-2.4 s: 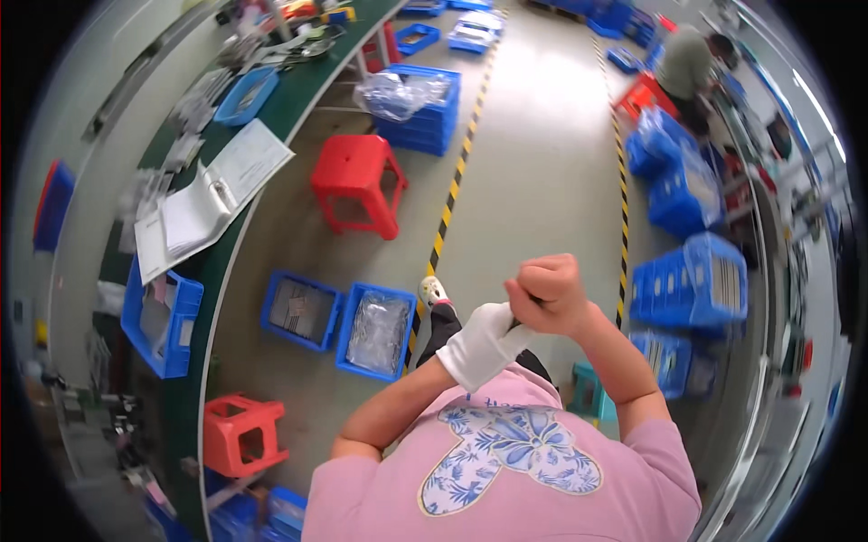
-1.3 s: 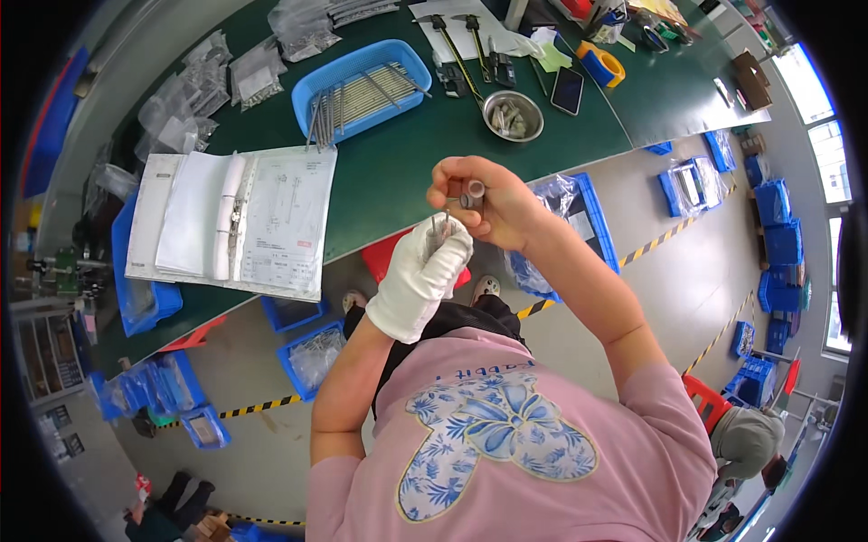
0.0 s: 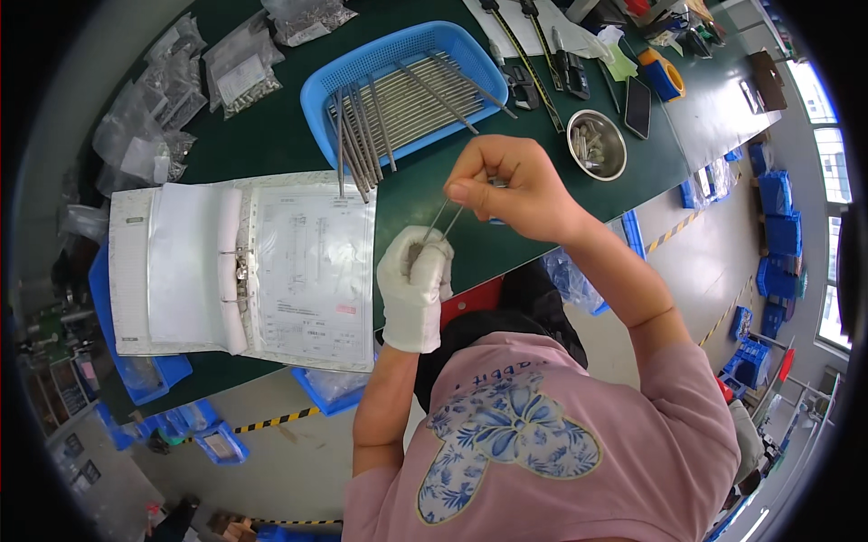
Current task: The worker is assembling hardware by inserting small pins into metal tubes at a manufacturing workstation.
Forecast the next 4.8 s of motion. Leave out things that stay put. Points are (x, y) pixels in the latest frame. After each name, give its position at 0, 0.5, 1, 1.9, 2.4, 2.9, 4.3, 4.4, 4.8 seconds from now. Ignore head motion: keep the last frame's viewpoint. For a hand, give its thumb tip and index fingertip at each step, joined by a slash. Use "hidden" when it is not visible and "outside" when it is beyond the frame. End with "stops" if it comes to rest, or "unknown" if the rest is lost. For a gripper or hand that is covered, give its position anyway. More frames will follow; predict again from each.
small clear vial with blue cap: hidden hidden hidden hidden (471, 259) (491, 237) (555, 138) (557, 137) (570, 146)
small clear vial: (496, 183) (511, 217) (528, 252) (515, 250) (507, 249) hidden hidden hidden (545, 156)
thin metal pin: (435, 221) (453, 225) (475, 257) (477, 238) (478, 228) (487, 204) (521, 101) (519, 99) (517, 107)
thin metal pin: (453, 222) (464, 228) (485, 259) hidden hidden (503, 209) (512, 102) (511, 100) hidden
left hand: (435, 245)/(441, 246) (441, 249)/(439, 247) (477, 278)/(475, 272) (488, 255)/(481, 249) (492, 249)/(491, 244) (501, 236)/(501, 225) (535, 145)/(523, 105) (535, 140)/(521, 102) (533, 125)/(522, 106)
right hand: (452, 196)/(460, 194) (477, 212)/(474, 204) (487, 249)/(483, 237) (466, 272)/(455, 241) (496, 237)/(493, 224) (516, 214)/(509, 206) (554, 199)/(563, 178) (551, 200)/(559, 179) (523, 184)/(531, 153)

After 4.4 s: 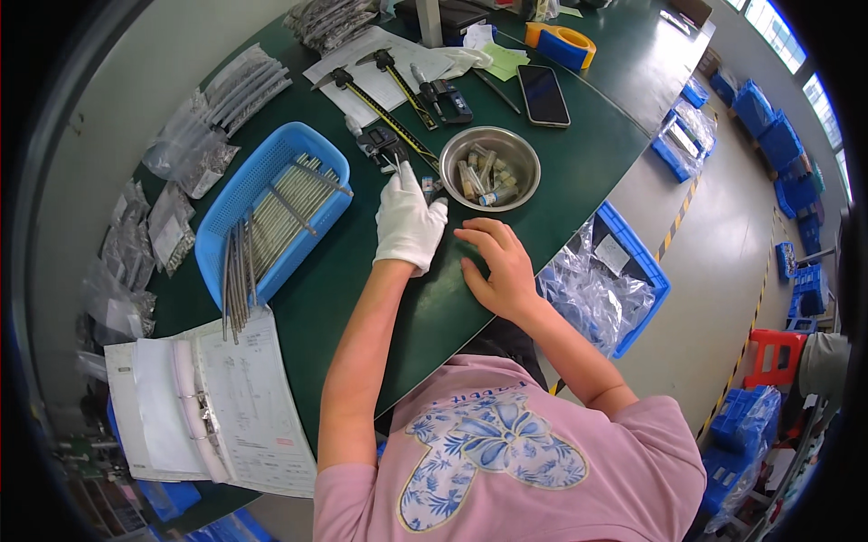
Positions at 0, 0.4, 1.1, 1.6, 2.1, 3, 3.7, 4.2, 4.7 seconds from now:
steel bowl of small vials: (490, 168) (490, 168) (490, 166) (520, 193) (503, 192) (495, 193) stops
small clear vial: hidden (424, 216) (437, 196) stops
thin metal pin: (397, 163) (385, 174) (371, 179) (382, 181) (420, 169) (356, 335) (372, 327) (373, 328) (380, 320)
thin metal pin: (389, 168) hidden hidden hidden (424, 168) (368, 339) (377, 330) hidden hidden
left hand: (437, 198)/(402, 164) (404, 186)/(398, 169) (377, 198)/(390, 170) (395, 187)/(398, 173) (424, 190)/(433, 173) (366, 369)/(381, 368) (376, 365)/(384, 361) (367, 374)/(378, 371) (356, 353)/(371, 345)
right hand: (471, 261)/(466, 233) (436, 256)/(426, 217) (493, 224)/(498, 213) (535, 239)/(536, 233) (525, 243)/(524, 229) (362, 322)/(352, 326) (376, 310)/(357, 326) (383, 309)/(375, 312) (384, 298)/(406, 313)

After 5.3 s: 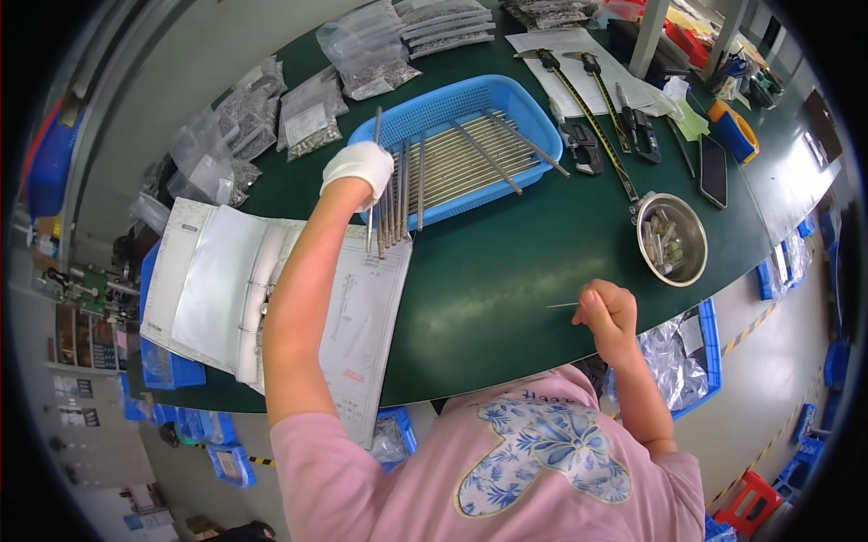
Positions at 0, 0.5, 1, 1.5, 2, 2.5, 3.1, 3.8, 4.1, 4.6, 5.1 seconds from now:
thin metal pin: (563, 305) (490, 309) (490, 310) (492, 300) (534, 292) (501, 278) (500, 273) (498, 255) (482, 237) (481, 242) (502, 258)
long steel rod: (374, 180) (387, 202) (409, 204) (411, 191) (427, 189) (436, 196) (450, 191) (463, 200) (466, 206) (466, 209) (475, 202)
left hand: (379, 159)/(373, 167) (344, 132)/(368, 180) (367, 136)/(395, 182) (380, 132)/(414, 179) (419, 135)/(450, 153) (414, 146)/(451, 156) (434, 144)/(460, 166) (438, 153)/(471, 203) (436, 141)/(465, 183) (439, 148)/(465, 187) (447, 155)/(486, 195)
right hand: (583, 291)/(582, 316) (513, 301)/(542, 318) (512, 304)/(535, 319) (512, 299)/(540, 311) (538, 293)/(550, 297) (515, 279)/(531, 283) (512, 274)/(526, 282) (514, 254)/(531, 260) (494, 235)/(526, 241) (490, 243)/(518, 244) (524, 261)/(538, 259)

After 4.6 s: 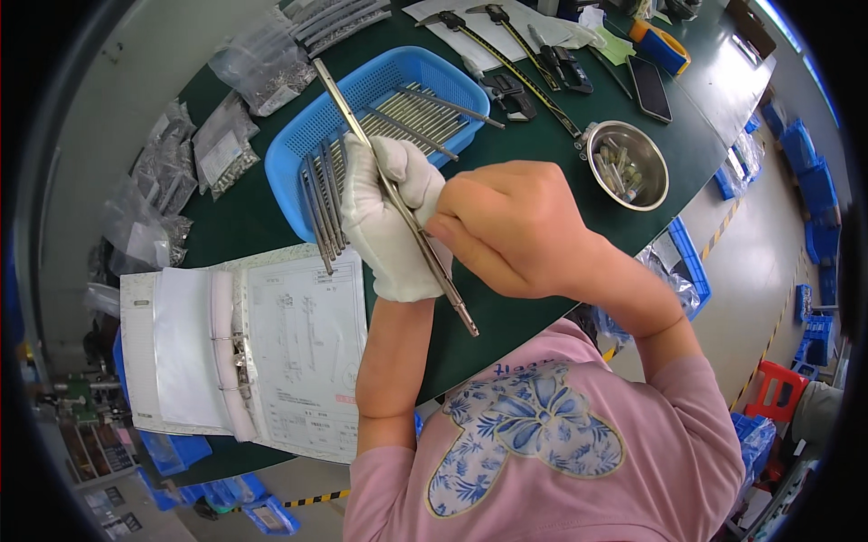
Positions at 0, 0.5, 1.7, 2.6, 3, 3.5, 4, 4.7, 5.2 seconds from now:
thin metal pin: (423, 230) (452, 240) (483, 131) (482, 131) (519, 97) (524, 90) (599, 94) (563, 164) (533, 179)
long steel rod: (396, 198) (382, 158) (498, 144) (549, 135) (549, 131) (571, 159) (231, 184) (316, 215) (310, 205)
left hand: (349, 140)/(389, 174) (359, 145)/(413, 176) (422, 165)/(495, 172) (443, 167)/(489, 194) (441, 171)/(476, 206) (476, 178)/(506, 216) (313, 147)/(329, 157) (319, 175)/(310, 182) (319, 170)/(315, 177)
right hand: (433, 229)/(465, 220) (478, 237)/(493, 230) (512, 140)/(523, 149) (500, 144)/(523, 151) (553, 112)/(555, 127) (555, 104)/(554, 119) (632, 107)/(610, 139) (588, 170)/(582, 197) (560, 183)/(557, 206)

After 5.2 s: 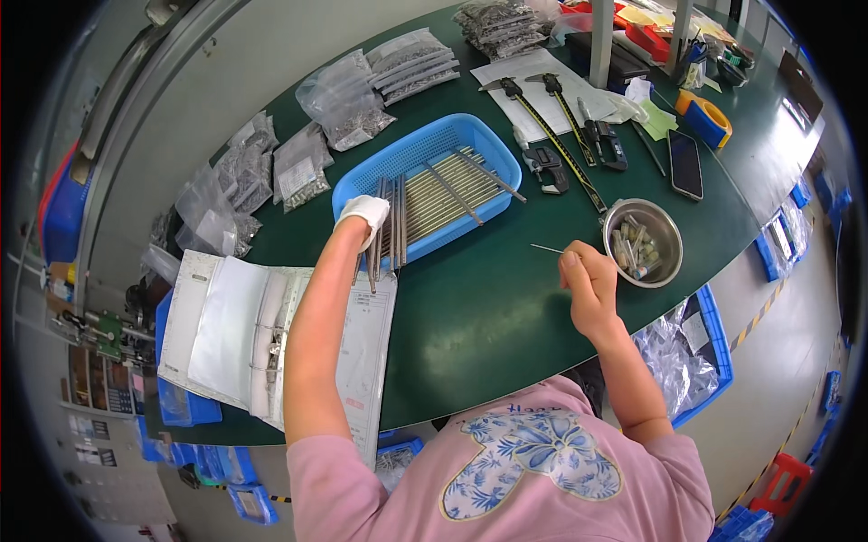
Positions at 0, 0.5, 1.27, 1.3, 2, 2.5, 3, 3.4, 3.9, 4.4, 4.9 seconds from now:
thin metal pin: (547, 248) (534, 228) (544, 194) (545, 194) (551, 205) (543, 202) (538, 196) (542, 195) (535, 251) (564, 260) (566, 222)
pair of long steel rods: (376, 230) (448, 187) (499, 251) (500, 250) (502, 255) (500, 249) (486, 253) (485, 249) (496, 250) (536, 261) (523, 254)
left hand: (380, 208)/(377, 213) (439, 194)/(458, 208) (485, 253)/(511, 280) (486, 254)/(512, 281) (489, 259)/(527, 284) (495, 256)/(521, 275) (497, 254)/(512, 274) (492, 253)/(525, 266) (517, 257)/(533, 252) (538, 277)/(541, 258) (542, 264)/(553, 265)
right hand: (569, 255)/(565, 275) (556, 240)/(560, 257) (564, 209)/(566, 226) (566, 209)/(568, 226) (579, 216)/(574, 233) (558, 218)/(562, 231) (556, 204)/(552, 214) (561, 207)/(552, 207) (551, 257)/(548, 262) (566, 268)/(568, 277) (563, 215)/(564, 236)

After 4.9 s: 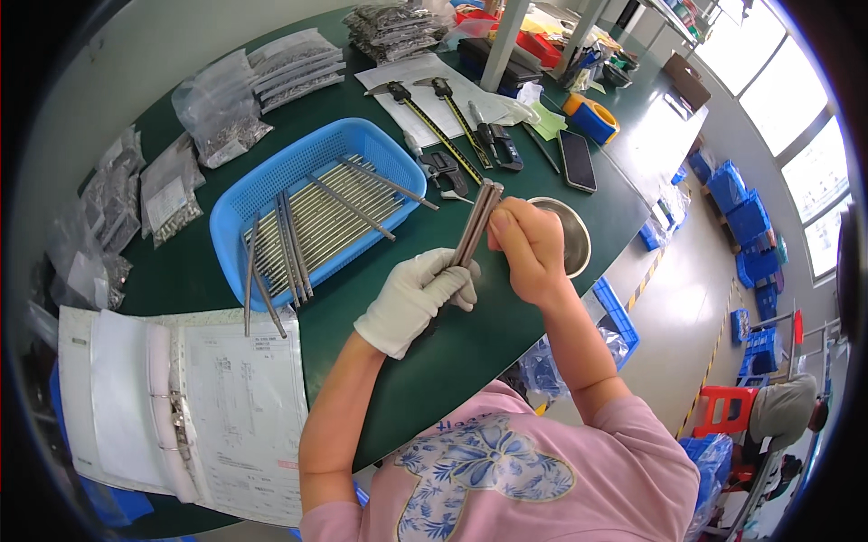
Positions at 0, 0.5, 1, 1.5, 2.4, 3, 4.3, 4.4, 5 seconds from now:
thin metal pin: (504, 227) (502, 188) (484, 248) (487, 243) (487, 250) (472, 235) (464, 247) (463, 255) (472, 282)
pair of long steel rods: (457, 266) (468, 271) (432, 248) (442, 256) (450, 266) (441, 262) (435, 276) (439, 283) (447, 294)
left hand: (467, 273)/(475, 272) (469, 273)/(479, 285) (431, 263)/(448, 280) (442, 272)/(458, 285) (440, 278)/(469, 290) (440, 270)/(459, 282) (440, 247)/(439, 284) (444, 251)/(443, 288) (450, 290)/(441, 309)
right hand: (494, 220)/(492, 241) (526, 209)/(545, 233) (512, 261)/(525, 272) (513, 256)/(524, 270) (506, 262)/(513, 270) (491, 242)/(490, 255) (476, 254)/(479, 272) (475, 258)/(477, 276) (484, 282)/(491, 304)

